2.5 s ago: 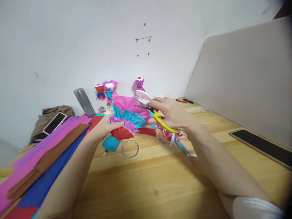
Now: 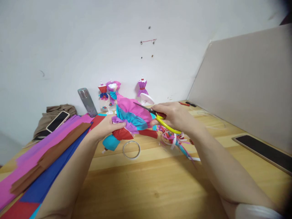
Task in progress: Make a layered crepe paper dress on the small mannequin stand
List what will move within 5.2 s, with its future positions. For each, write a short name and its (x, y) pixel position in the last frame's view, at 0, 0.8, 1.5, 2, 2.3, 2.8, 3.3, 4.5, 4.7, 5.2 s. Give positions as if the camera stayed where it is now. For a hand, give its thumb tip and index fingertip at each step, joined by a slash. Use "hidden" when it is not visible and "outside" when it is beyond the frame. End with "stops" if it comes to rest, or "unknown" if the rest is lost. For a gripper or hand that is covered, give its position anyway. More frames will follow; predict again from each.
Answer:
small mannequin in a layered pink, teal, purple and red paper dress: (130, 120) (129, 120) (130, 120) (130, 121) (131, 120) (131, 120) (131, 121) (131, 121) (131, 120) (120, 111)
scissors with yellow and red handles: (158, 116) (157, 118) (157, 119) (157, 118) (156, 117) (157, 118) (157, 119) (156, 119) (157, 118) (173, 107)
left hand: (130, 124)/(122, 126) (128, 123)/(124, 124) (130, 126)/(125, 125) (129, 125)/(126, 125) (129, 124)/(126, 125) (129, 124)/(126, 124) (130, 124)/(127, 123) (130, 125)/(126, 125) (129, 125)/(126, 124) (121, 115)/(121, 114)
right hand: (147, 118)/(149, 116) (146, 122)/(148, 112) (147, 121)/(148, 113) (149, 118)/(148, 112) (153, 113)/(149, 112) (147, 122)/(149, 112) (149, 120)/(149, 112) (161, 114)/(150, 116) (156, 112)/(153, 116) (161, 110)/(163, 109)

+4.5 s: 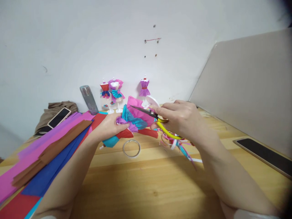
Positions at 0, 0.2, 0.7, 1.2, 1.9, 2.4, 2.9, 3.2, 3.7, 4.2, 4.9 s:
small mannequin in a layered pink, teal, purple and red paper dress: (133, 119) (132, 118) (122, 109) (122, 105) (134, 115) (133, 115) (134, 116) (138, 121) (138, 111) (142, 117) (141, 121)
scissors with yellow and red handles: (158, 119) (159, 117) (175, 107) (174, 107) (172, 106) (187, 97) (180, 99) (183, 96) (182, 98) (181, 103) (178, 102)
left hand: (131, 124)/(127, 123) (131, 124)/(127, 122) (123, 113)/(123, 112) (120, 111)/(119, 109) (131, 120)/(131, 118) (127, 118)/(129, 116) (127, 120)/(130, 117) (134, 124)/(136, 122) (133, 121)/(130, 120) (127, 120)/(132, 109) (126, 123)/(135, 114)
right hand: (163, 113)/(152, 116) (159, 112)/(155, 115) (164, 110)/(165, 109) unknown

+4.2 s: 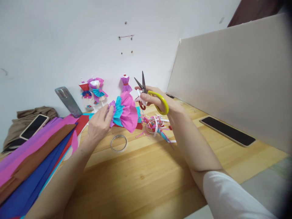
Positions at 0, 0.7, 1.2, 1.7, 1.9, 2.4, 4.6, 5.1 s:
small mannequin in a layered pink, teal, purple and red paper dress: (122, 113) (123, 117) (82, 98) (88, 98) (93, 100) (115, 109) (126, 114) (100, 101)
scissors with yellow and red handles: (147, 95) (148, 94) (139, 128) (138, 136) (136, 139) stops
left hand: (110, 118)/(113, 106) (110, 121)/(118, 111) (85, 102)/(83, 105) (89, 103)/(89, 104) (93, 104)/(92, 104) (110, 115)/(110, 114) unknown
right hand: (137, 96)/(137, 99) (133, 90)/(138, 91) (139, 137)/(143, 131) (142, 140)/(142, 137) (140, 138)/(139, 134) (129, 101)/(129, 99) (139, 83)/(137, 95) (130, 141)/(132, 140)

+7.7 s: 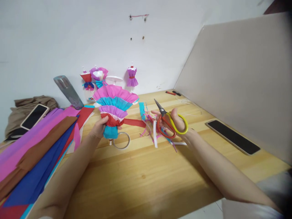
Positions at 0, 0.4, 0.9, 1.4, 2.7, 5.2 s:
small mannequin in a layered pink, teal, purple and red paper dress: (114, 106) (115, 108) (112, 106) (122, 113) (119, 107) (137, 123)
scissors with yellow and red handles: (168, 118) (168, 108) (159, 108) (162, 110) (158, 115) hidden
left hand: (107, 115)/(113, 122) (110, 119)/(112, 126) (106, 117)/(109, 125) (114, 125)/(119, 130) (122, 120)/(118, 115) (125, 133)/(127, 144)
right hand: (168, 106)/(150, 115) (165, 99)/(149, 100) (151, 111)/(144, 105) (152, 111)/(149, 108) (146, 114)/(154, 116) unknown

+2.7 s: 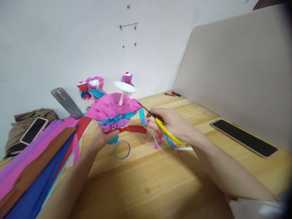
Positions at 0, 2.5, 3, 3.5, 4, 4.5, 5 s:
small mannequin in a layered pink, teal, purple and red paper dress: (116, 116) (135, 132) (135, 131) (131, 129) (126, 122) (128, 125) (131, 129)
scissors with yellow and red handles: (157, 120) hidden hidden (167, 119) (167, 116) (166, 118) (165, 120)
left hand: (119, 129)/(116, 124) (123, 144)/(126, 155) (122, 143)/(130, 153) (118, 142)/(122, 153) (122, 136)/(127, 139) (119, 139)/(127, 146) (117, 141)/(125, 151)

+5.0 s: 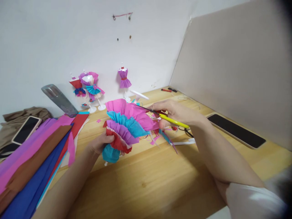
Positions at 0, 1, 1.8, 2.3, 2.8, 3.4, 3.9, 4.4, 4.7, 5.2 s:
small mannequin in a layered pink, teal, purple and red paper dress: (126, 125) (126, 125) (128, 126) (120, 120) (112, 112) (112, 111) (113, 113) (124, 119) stops
scissors with yellow and red handles: (161, 115) (160, 114) (161, 113) (161, 112) (156, 108) (155, 109) (154, 113) (157, 110) (155, 112) (155, 113)
left hand: (112, 138)/(121, 147) (112, 138)/(120, 147) (115, 140)/(123, 149) (112, 134)/(120, 141) (114, 126)/(117, 129) (109, 125)/(117, 130) (116, 128)/(116, 124) (124, 138)/(126, 137) stops

